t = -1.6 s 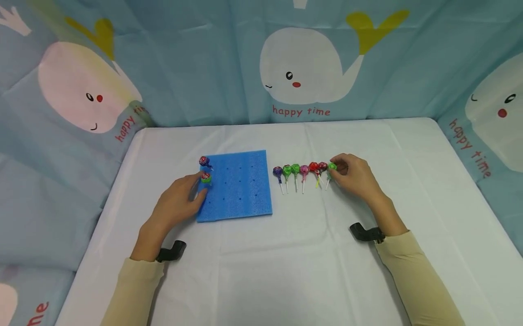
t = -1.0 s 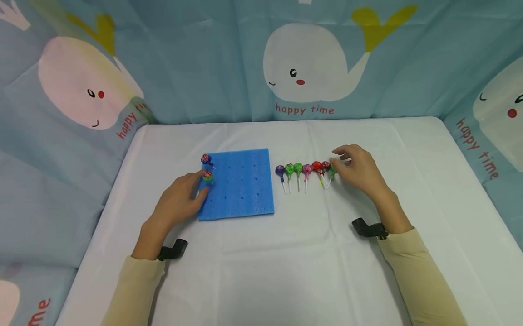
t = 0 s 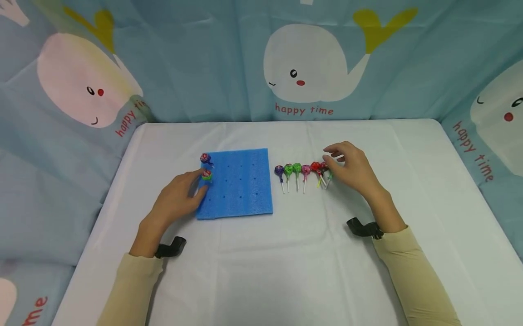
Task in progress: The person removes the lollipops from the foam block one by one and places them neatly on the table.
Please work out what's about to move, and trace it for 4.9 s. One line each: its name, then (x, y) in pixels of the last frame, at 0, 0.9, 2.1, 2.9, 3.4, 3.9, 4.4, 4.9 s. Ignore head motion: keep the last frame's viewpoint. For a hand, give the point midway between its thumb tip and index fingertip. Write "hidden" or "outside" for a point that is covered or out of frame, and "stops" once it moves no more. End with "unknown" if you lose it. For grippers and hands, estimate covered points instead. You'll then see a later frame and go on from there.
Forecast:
right hand: (321, 155) (319, 153) (237, 167) (215, 168) (208, 171) (201, 173) (197, 179) (196, 179)

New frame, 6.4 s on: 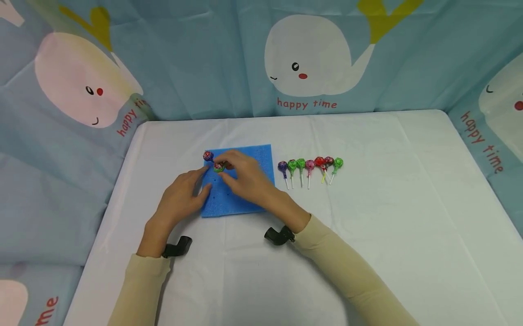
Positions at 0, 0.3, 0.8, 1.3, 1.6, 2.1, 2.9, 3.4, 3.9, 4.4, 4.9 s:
green lollipop with red label: (219, 168) (235, 167) (257, 162) (271, 158) (280, 161) (299, 162) (309, 151) (307, 152) (322, 156) (336, 153) (346, 156)
right hand: (210, 169) (227, 166) (249, 160) (264, 158) (273, 159) (294, 162) (304, 152) (303, 154) (318, 157) (333, 153) (343, 155)

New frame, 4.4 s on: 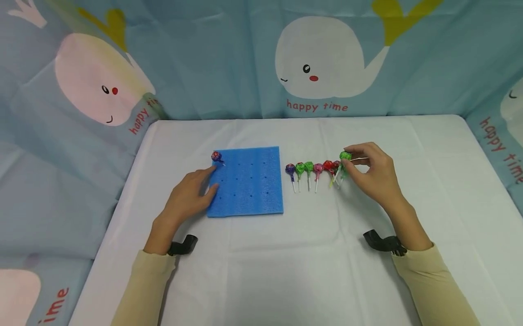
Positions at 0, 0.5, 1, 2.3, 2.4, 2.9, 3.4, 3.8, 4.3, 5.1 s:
green lollipop with red label: (345, 158) (356, 161) (359, 165) (358, 168) stops
right hand: (342, 157) (352, 159) (354, 163) (354, 166) (353, 165) (353, 162) (340, 158) (326, 156) (305, 155) (270, 152)

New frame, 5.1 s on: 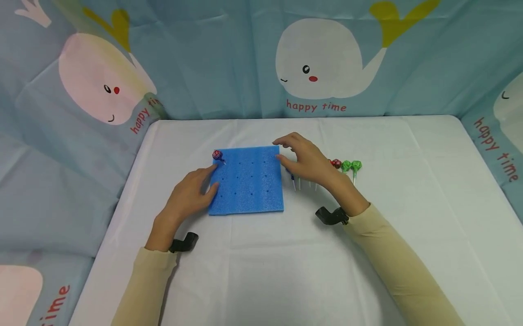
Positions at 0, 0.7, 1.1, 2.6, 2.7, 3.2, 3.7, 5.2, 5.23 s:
purple lollipop: (217, 156) (217, 156) (217, 156) (219, 155) (219, 154) (221, 150) (235, 153) (309, 161) (311, 161)
right hand: (271, 151) (239, 155) (224, 153) (211, 156) (212, 156) (212, 150) (226, 150) (305, 162) (306, 162)

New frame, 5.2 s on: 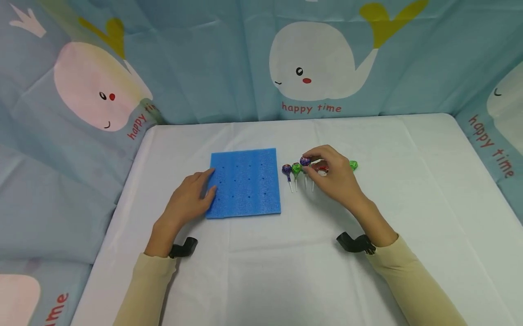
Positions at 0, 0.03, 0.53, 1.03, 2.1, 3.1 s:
purple lollipop: (305, 162) (307, 162) (326, 163) (344, 155) (363, 162) (361, 164)
right hand: (300, 164) (302, 164) (322, 163) (340, 157) (358, 162) (358, 163)

